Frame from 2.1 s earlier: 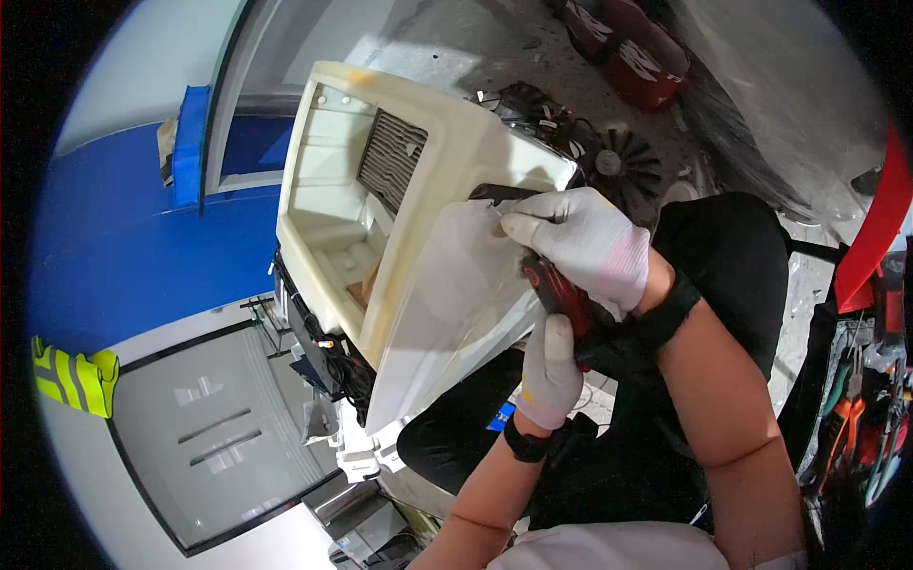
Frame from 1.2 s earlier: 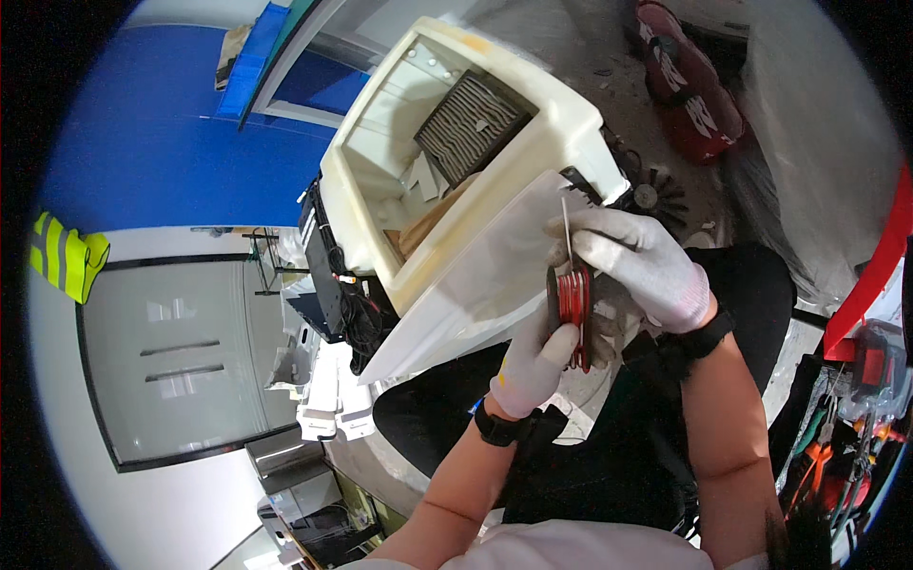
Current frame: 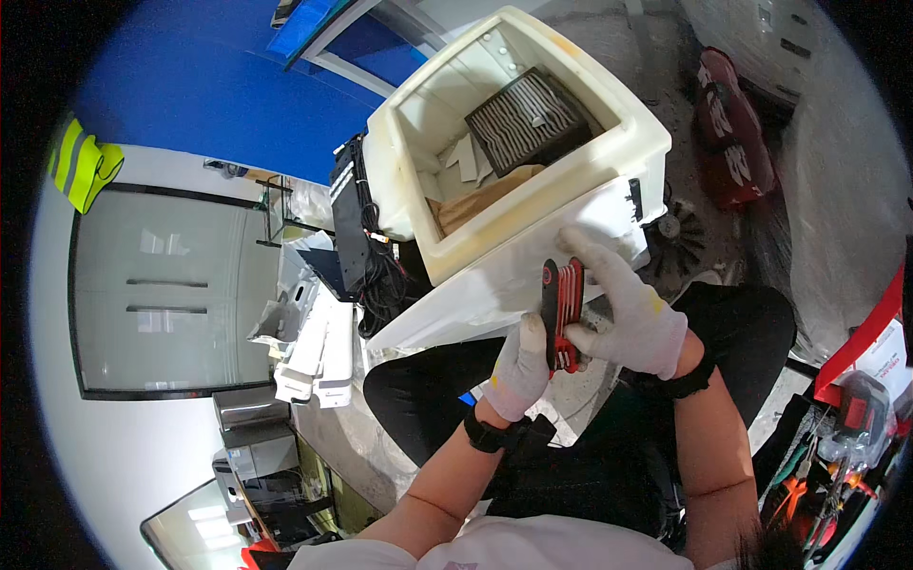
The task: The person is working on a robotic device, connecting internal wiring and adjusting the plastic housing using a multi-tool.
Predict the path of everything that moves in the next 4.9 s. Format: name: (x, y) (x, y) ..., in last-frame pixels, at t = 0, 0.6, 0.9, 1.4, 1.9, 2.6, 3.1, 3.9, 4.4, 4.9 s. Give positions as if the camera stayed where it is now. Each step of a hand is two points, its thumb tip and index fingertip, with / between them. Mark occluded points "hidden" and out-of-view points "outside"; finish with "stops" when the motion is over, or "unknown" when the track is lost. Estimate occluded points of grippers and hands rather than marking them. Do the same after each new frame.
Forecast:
red and black folding hex key set: (562, 313) (554, 309) (551, 309) (547, 317) (567, 333) (630, 307) (631, 300) (646, 288) (660, 278) (669, 286)
left hand: (527, 321)/(578, 302) (535, 308)/(563, 300) (528, 304)/(557, 300) (514, 314)/(556, 310) (582, 347)/(581, 333) (619, 301)/(635, 312) (624, 294)/(635, 305) (645, 297)/(647, 287) (659, 300)/(635, 259) (698, 336)/(633, 266)
right hand: (576, 329)/(568, 248) (566, 329)/(564, 246) (568, 328)/(561, 250) (565, 341)/(558, 261) (601, 294)/(594, 277) (631, 231)/(610, 245) (628, 226)/(608, 240) (644, 207)/(622, 237) (639, 270)/(643, 261) (663, 267)/(646, 271)

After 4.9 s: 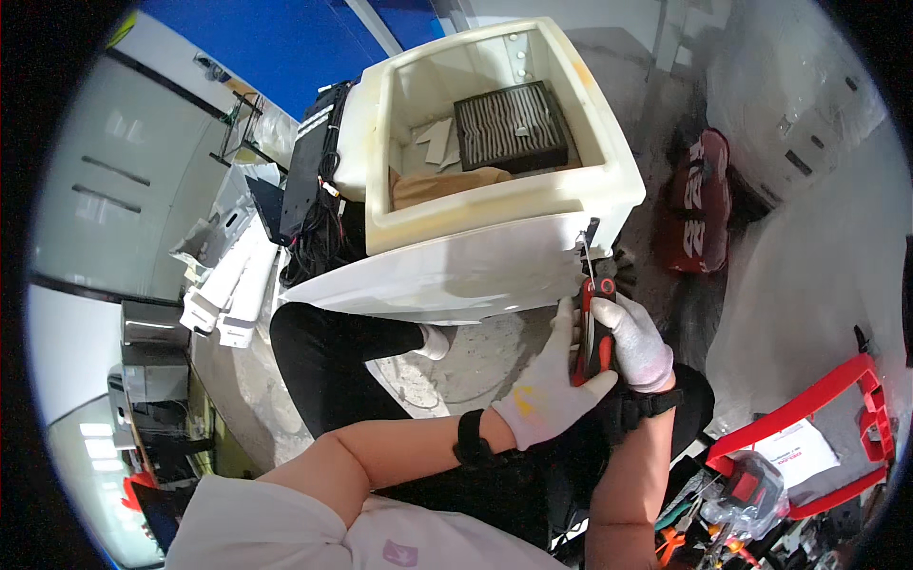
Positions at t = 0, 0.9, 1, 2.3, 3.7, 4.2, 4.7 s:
red and black folding hex key set: (595, 325) (606, 322) (606, 322) (613, 320) (598, 324) (599, 329) (592, 333)
left hand: (610, 378)/(567, 296) (623, 335)/(610, 320) (622, 331)/(611, 318) (619, 295)/(628, 296) (601, 285)/(621, 290) (586, 281)/(616, 275) (591, 295)/(610, 281)
right hand: (595, 306)/(576, 304) (586, 365)/(619, 328) (590, 360)/(621, 326) (600, 347)/(625, 308) (596, 358)/(623, 319) (587, 357)/(619, 335) (587, 358)/(611, 344)

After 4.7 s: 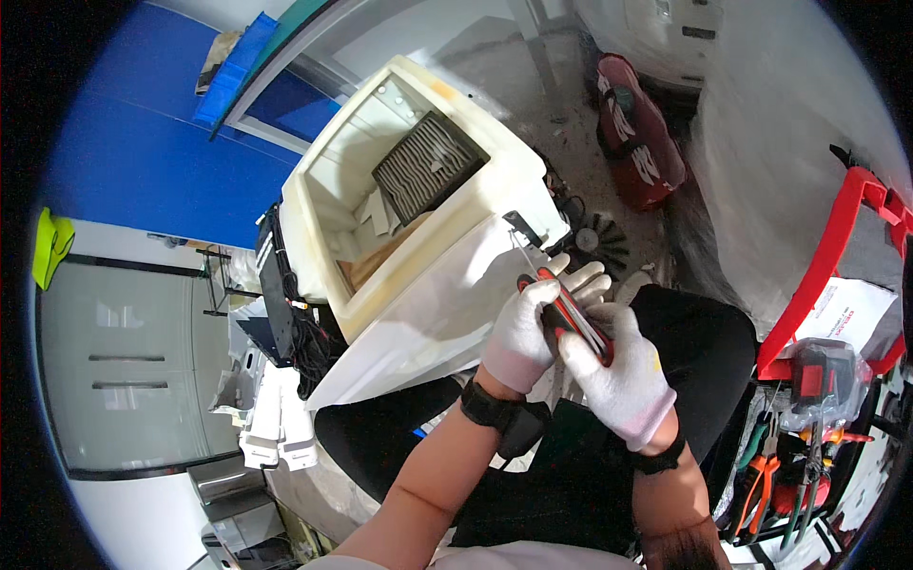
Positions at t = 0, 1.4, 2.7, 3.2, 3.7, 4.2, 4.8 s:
left hand: (549, 283)/(567, 257) (556, 287)/(582, 277) (561, 282)/(584, 250) (568, 280)/(587, 281) (561, 287)/(580, 281) (535, 272)/(574, 267) (555, 284)/(566, 264)
right hand: (570, 344)/(593, 317) (588, 342)/(581, 295) (562, 347)/(591, 326) (573, 337)/(607, 305) (572, 338)/(599, 310) (566, 330)/(582, 324) (573, 333)/(600, 289)

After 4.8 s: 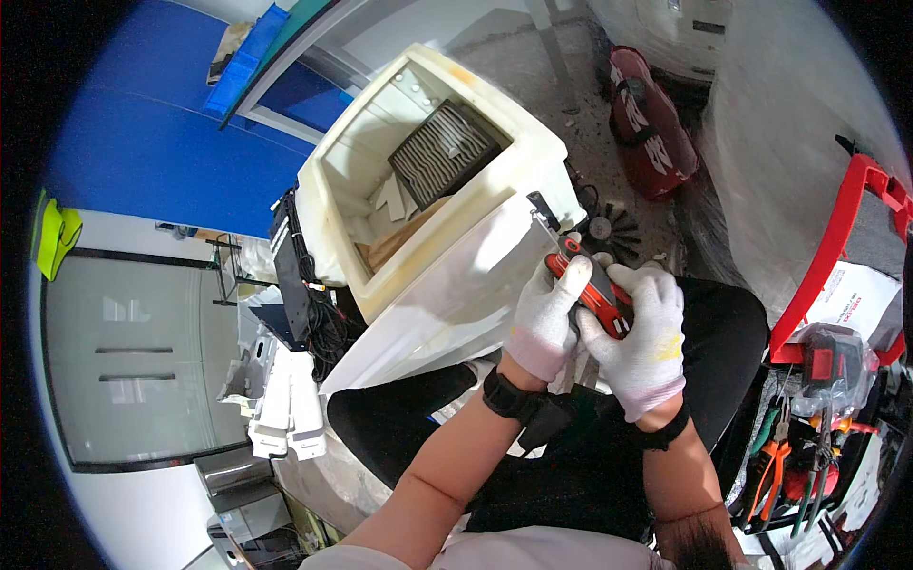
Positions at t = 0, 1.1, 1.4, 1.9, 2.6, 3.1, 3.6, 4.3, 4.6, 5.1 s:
left hand: (576, 263)/(586, 246) (561, 262)/(591, 258) (550, 264)/(593, 254) (570, 264)/(588, 252) (559, 258)/(582, 234) (570, 262)/(584, 255) (547, 259)/(586, 250) (559, 256)/(586, 248) (586, 259)/(579, 234) (592, 260)/(595, 248)
right hand: (593, 312)/(619, 269) (593, 306)/(627, 275) (581, 320)/(604, 300) (591, 309)/(627, 275) (591, 313)/(624, 271) (578, 322)/(612, 272) (590, 298)/(598, 301) (584, 324)/(607, 294) (591, 306)/(622, 265) (601, 307)/(613, 265)

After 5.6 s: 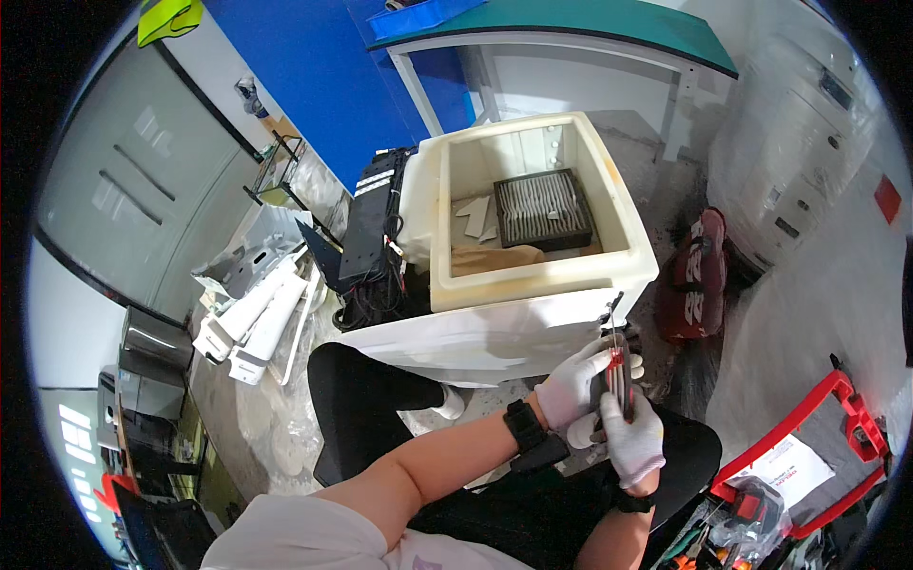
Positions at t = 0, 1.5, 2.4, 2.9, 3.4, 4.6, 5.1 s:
red and black folding hex key set: (615, 385) (603, 383) (613, 380) (634, 377) (630, 375) (646, 376) (645, 377)
left hand: (610, 355)/(627, 342) (617, 358)/(627, 349) (600, 306)/(615, 305) (601, 307)/(615, 302) (606, 309)/(618, 308) (601, 307)/(611, 308) (601, 305)/(608, 306)
right hand: (612, 397)/(619, 396) (589, 400)/(625, 375) (604, 401)/(630, 378) (620, 398)/(636, 380) (619, 395)/(634, 378) (636, 396)/(648, 380) (635, 397)/(647, 382)

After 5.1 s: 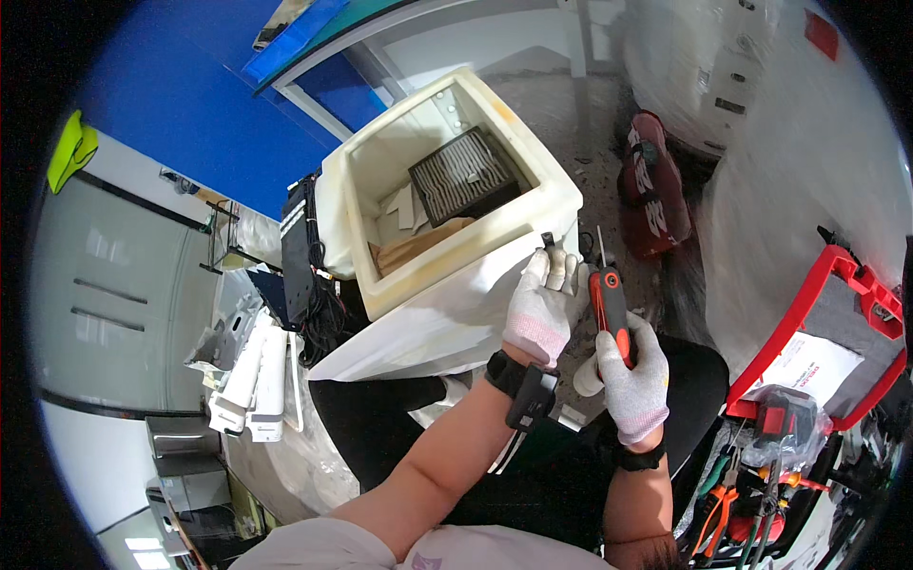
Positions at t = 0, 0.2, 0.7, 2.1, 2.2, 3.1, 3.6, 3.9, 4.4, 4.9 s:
red and black folding hex key set: (609, 315) (607, 315) (601, 322) (560, 336) (560, 336) (562, 338) (564, 320) (579, 320) (591, 322) (577, 314)
left hand: (539, 254)/(547, 252) (540, 265)/(546, 261) (532, 254)/(542, 250) (537, 262)/(551, 262) (536, 261)/(550, 262) (554, 319)/(580, 299) (525, 262)/(555, 256) (533, 249)/(553, 241) (548, 295)/(554, 274) (554, 274)/(569, 267)
right hand: (603, 340)/(615, 319) (602, 340)/(616, 319) (597, 345)/(610, 323) (574, 338)/(560, 343) (577, 336)/(558, 344) (575, 341)/(587, 341) (564, 347)/(594, 319) (582, 347)/(606, 309) (585, 349)/(606, 325) (571, 339)/(595, 316)

